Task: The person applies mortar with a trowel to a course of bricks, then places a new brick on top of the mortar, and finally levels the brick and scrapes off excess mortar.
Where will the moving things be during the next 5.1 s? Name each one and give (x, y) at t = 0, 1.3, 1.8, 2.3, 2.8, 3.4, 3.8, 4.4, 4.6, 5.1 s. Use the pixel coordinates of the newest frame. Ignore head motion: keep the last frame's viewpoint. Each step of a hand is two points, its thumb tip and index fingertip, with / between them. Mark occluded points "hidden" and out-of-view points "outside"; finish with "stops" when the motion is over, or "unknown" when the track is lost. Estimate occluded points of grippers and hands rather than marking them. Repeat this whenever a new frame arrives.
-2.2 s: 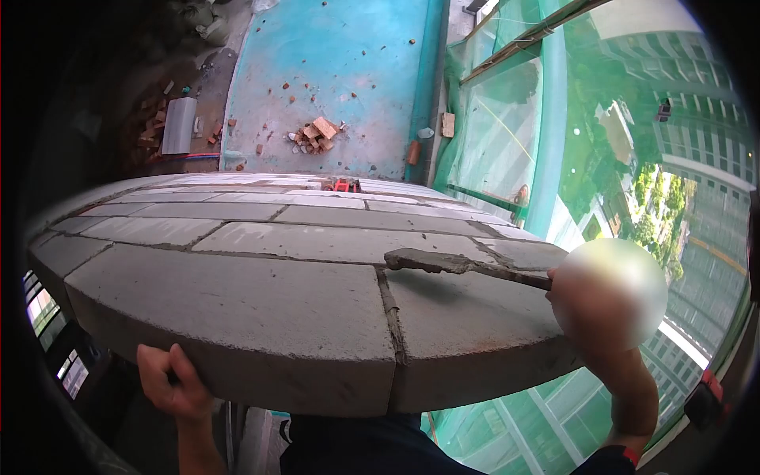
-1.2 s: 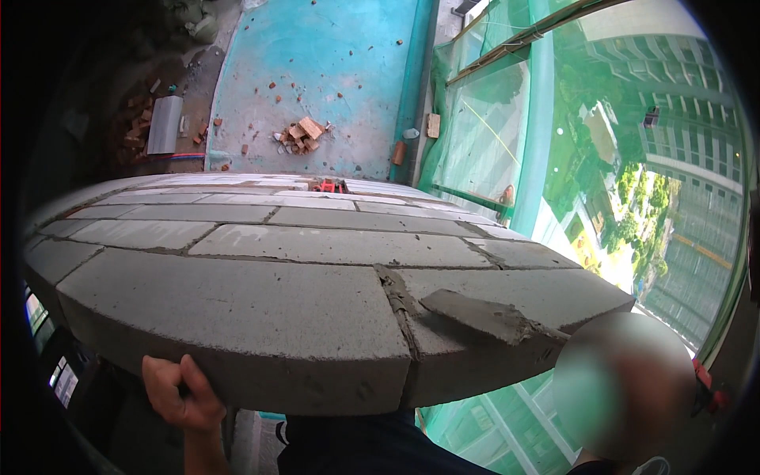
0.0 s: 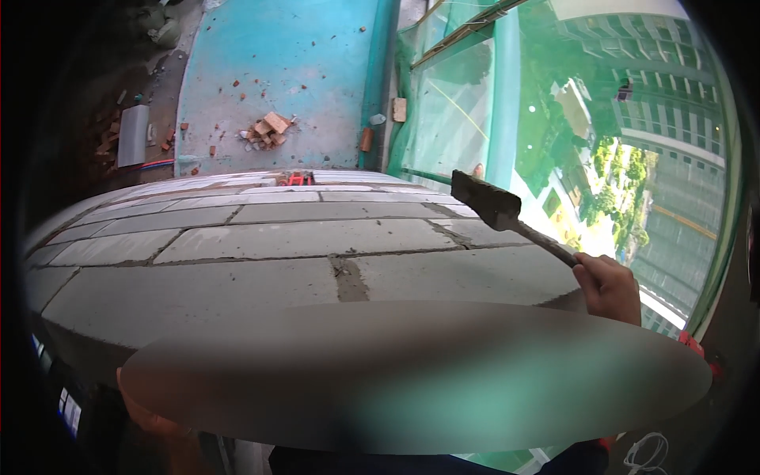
long all-metal bricklaying cleaver trowel: (508, 218) (446, 249) (574, 240) (438, 258) (328, 265) (101, 355) (70, 351) (66, 294) (65, 291) (64, 283)
left hand: (174, 388)/(151, 371) (146, 365)/(149, 367) (142, 357)/(149, 376) (169, 340)/(169, 367) (184, 331)/(181, 359) (263, 376)/(261, 376) (276, 378)/(282, 378) (280, 373)/(287, 373) (294, 377)/(301, 377) (347, 388)/(353, 389)
right hand: (583, 268)/(584, 257) (521, 259)/(518, 263) (602, 248)/(601, 259) (516, 262)/(528, 283) (498, 379)/(481, 359) (182, 427)/(156, 395) (102, 383)/(92, 355) (107, 322)/(96, 292) (105, 310)/(101, 280) (102, 295)/(101, 252)

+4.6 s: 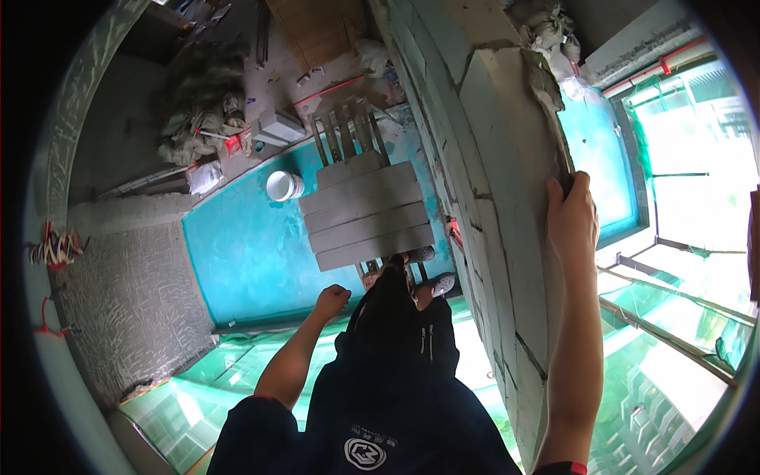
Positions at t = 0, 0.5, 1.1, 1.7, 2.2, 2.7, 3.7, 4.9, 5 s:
long all-metal bricklaying cleaver trowel: (555, 119) (551, 112) (549, 110) (595, 155) (582, 170) (573, 148) (539, 51) (591, 78) (589, 78)
mortar bucket with wire handle: (402, 354) (402, 354) (402, 354) (402, 354) (402, 354) (402, 354) (386, 343) (364, 324) (362, 327)
left hand: (349, 292)/(346, 297) (347, 343)/(346, 348) (339, 330)/(339, 326) (291, 209)/(293, 212) (256, 98)/(258, 100) (359, 144)/(354, 147) (522, 59)/(518, 25) (551, 82)/(520, 59) (551, 83)/(519, 59)
right hand: (557, 181)/(572, 183) (553, 169)/(572, 173) (551, 171)/(570, 173) (580, 224)/(590, 232) (567, 233)/(576, 242) (560, 214)/(573, 220) (374, 362)/(376, 362) (404, 354)/(407, 357) (402, 353)/(405, 357)

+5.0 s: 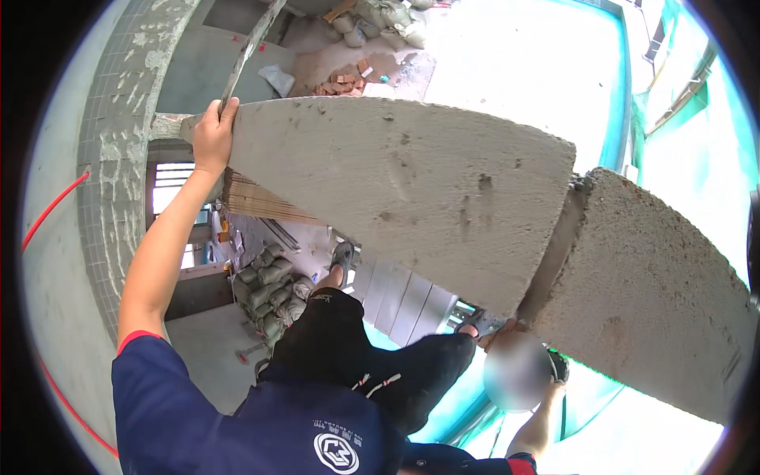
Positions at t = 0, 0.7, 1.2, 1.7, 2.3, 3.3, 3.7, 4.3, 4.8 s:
long all-metal bricklaying cleaver trowel: (246, 52) (256, 49) (256, 76) (244, 77) (236, 216) (265, 262) (264, 246) (259, 239) (258, 215)
mortar bucket with wire handle: (520, 370) (527, 370) (471, 366) (387, 286) (377, 278) (378, 277) (406, 287) (375, 271) (373, 271)
left hand: (235, 98)/(226, 117) (250, 89)/(247, 84) (254, 95)/(259, 95) (245, 95)/(249, 117) (233, 233)/(229, 239) (251, 282)/(251, 283) (250, 267)/(249, 270) (245, 255)/(244, 258) (240, 231)/(240, 233)
right hand: (561, 368)/(569, 369) (508, 391)/(511, 398) (471, 404)/(469, 416) (390, 326)/(397, 337) (404, 288)/(415, 304) (397, 291)/(405, 302) (410, 300)/(425, 293) (411, 289)/(416, 299) (413, 284)/(418, 291)

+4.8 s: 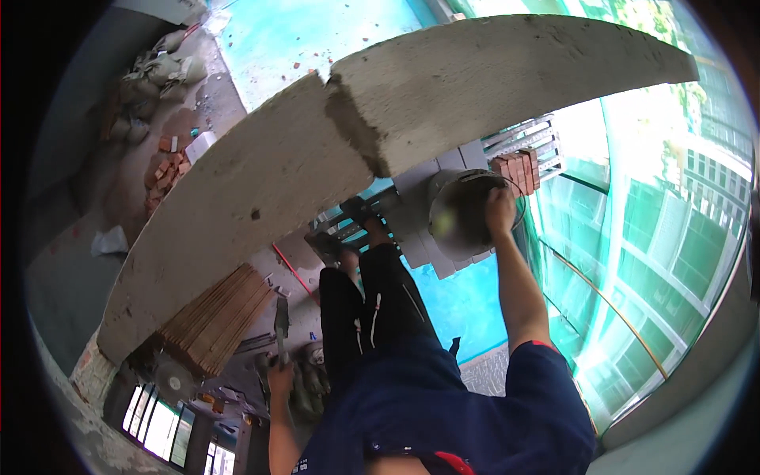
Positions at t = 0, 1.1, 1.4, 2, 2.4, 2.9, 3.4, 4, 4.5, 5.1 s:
long all-metal bricklaying cleaver trowel: (281, 330) (255, 333) (257, 359) (246, 335) (276, 342) (316, 359) (356, 350) (356, 354) (355, 346) (387, 328)
green-handled trowel: (443, 222) hidden hidden (470, 214) (479, 233) (427, 306) (133, 402) (104, 346) (101, 348) (86, 312)
left hand: (292, 364)/(290, 366) (260, 363)/(259, 363) (257, 386)/(257, 380) (245, 363)/(244, 363) (284, 369)/(281, 364) (332, 365)/(337, 370) (375, 354)/(382, 355) (377, 361)/(382, 363) (378, 350)/(382, 353) (409, 326)/(412, 329)
right hand: (485, 193)/(490, 195) (497, 246)/(498, 246) (482, 235)/(482, 236) (460, 222)/(461, 226) (471, 244)/(476, 241) (483, 297)/(483, 287) (159, 400)/(149, 380) (111, 346)/(107, 337) (110, 351)/(104, 344) (90, 315)/(81, 323)

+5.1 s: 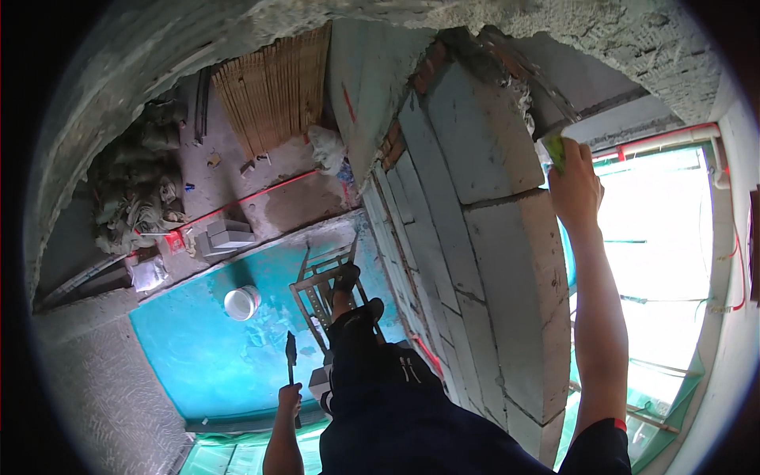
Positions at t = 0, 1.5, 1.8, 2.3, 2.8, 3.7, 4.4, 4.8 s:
long all-metal bricklaying cleaver trowel: (291, 362) (290, 361) (290, 352) (284, 369) (272, 344) (252, 324) (271, 299) (264, 299)
green-handled trowel: (544, 125) (539, 97) (527, 86) (532, 88) (546, 110) (562, 115) (546, 114) (542, 177)
left hand: (301, 386)/(299, 390) (300, 387)/(293, 392) (299, 380)/(297, 386) (293, 393)/(286, 396) (277, 373)/(274, 376) (249, 351)/(248, 351) (267, 325)/(264, 328) (259, 324)/(257, 328)
right hand: (560, 169)/(565, 143) (568, 93)/(565, 89) (547, 73)/(547, 86) (551, 79)/(551, 100) (567, 108)/(568, 134) (576, 112)/(569, 130) (561, 104)/(568, 135) (558, 192)/(553, 204)

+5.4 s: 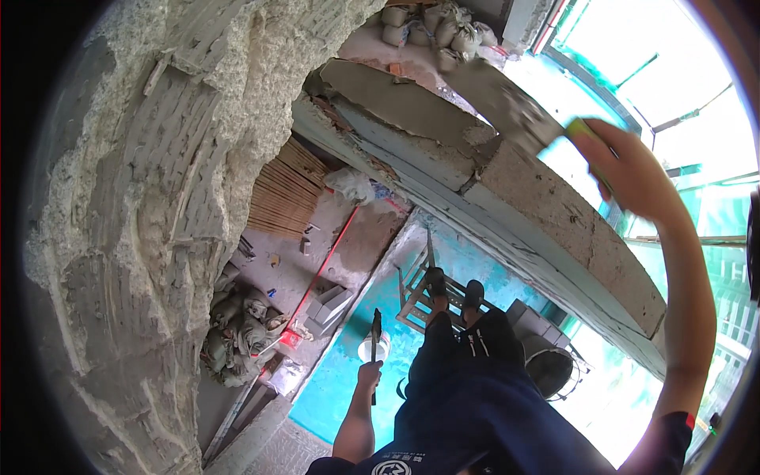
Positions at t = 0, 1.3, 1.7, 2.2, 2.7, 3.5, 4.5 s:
long all-metal bricklaying cleaver trowel: (375, 342) (368, 348) (383, 367) (374, 354) (385, 352) (377, 341) (366, 352)
green-handled trowel: (534, 125) (353, 123) (396, 71) (369, 77) (422, 109) (541, 240) (559, 153)
left hand: (382, 363)/(382, 365) (380, 369)/(381, 372) (393, 385)/(393, 390) (387, 372)/(386, 377) (396, 367)/(395, 372) (386, 356)/(384, 360) (377, 366)/(376, 371)
right hand: (576, 135)/(571, 141) (379, 133)/(394, 120) (419, 71)/(431, 62) (406, 76)/(391, 64) (445, 97)/(439, 80) (566, 287)/(574, 243) (589, 180)/(591, 153)

